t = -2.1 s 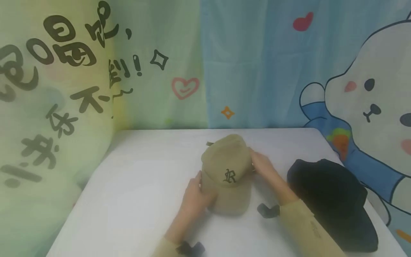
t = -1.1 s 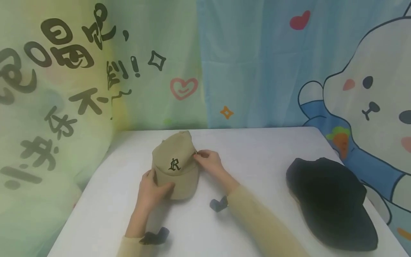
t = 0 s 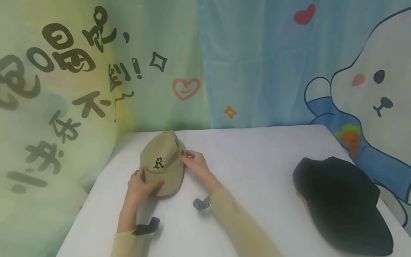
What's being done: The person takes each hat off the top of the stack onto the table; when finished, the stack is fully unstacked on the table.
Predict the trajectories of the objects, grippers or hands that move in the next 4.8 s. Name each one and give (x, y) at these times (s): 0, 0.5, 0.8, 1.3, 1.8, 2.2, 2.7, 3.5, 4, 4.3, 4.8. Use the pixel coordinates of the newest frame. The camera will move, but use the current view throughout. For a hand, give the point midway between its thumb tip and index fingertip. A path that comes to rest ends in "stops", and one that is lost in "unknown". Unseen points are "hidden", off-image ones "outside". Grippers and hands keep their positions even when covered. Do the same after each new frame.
right hand: (188, 153) (186, 154) (186, 154) (186, 156) (185, 155) (185, 156) (184, 156) (180, 159) (178, 162) stops

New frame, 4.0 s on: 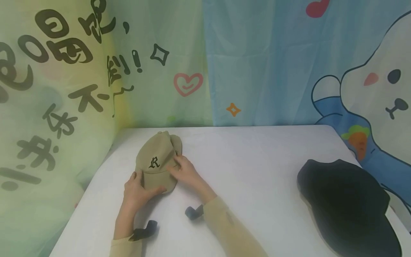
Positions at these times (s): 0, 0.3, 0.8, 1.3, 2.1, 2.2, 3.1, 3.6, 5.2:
left hand: (158, 175) (159, 177) (144, 176) (146, 175) (146, 173) (146, 173) (147, 173) (166, 164) (342, 213)
right hand: (178, 160) (176, 161) (177, 162) (173, 164) (175, 161) (175, 161) (175, 159) (199, 146) unknown

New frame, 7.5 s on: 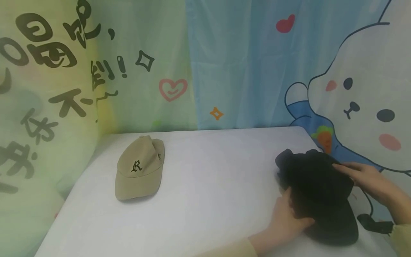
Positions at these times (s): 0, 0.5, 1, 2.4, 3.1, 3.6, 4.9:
plain black cap: (319, 191) (319, 193) (317, 190) (301, 178) (281, 171) (265, 166) (210, 162)
left hand: (304, 200) (304, 201) (300, 198) (283, 186) (268, 180) (256, 175) (204, 168)

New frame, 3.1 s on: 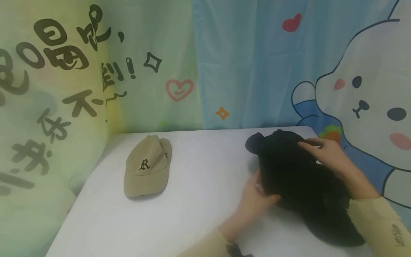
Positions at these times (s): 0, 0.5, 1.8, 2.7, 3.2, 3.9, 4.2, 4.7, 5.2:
plain black cap: (288, 170) (272, 165) (216, 161) (200, 161) (195, 162) stops
left hand: (274, 179) (262, 174) (210, 167) (195, 167) (192, 168) stops
right hand: (305, 142) (288, 138) (242, 143) (225, 147) (221, 149) (217, 152) (217, 153) (216, 156) (214, 156)

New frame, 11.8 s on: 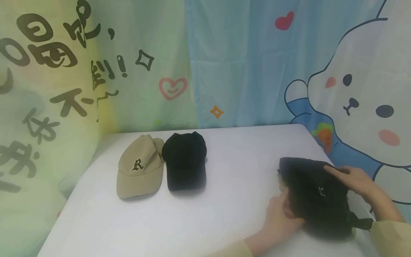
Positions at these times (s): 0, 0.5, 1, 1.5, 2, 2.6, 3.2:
black cap with letter K: (317, 194) (317, 193) (306, 186) (285, 177) (256, 160) (235, 158) (232, 161)
left hand: (298, 201) (298, 199) (285, 191) (264, 183) (240, 166) (222, 164) (221, 169)

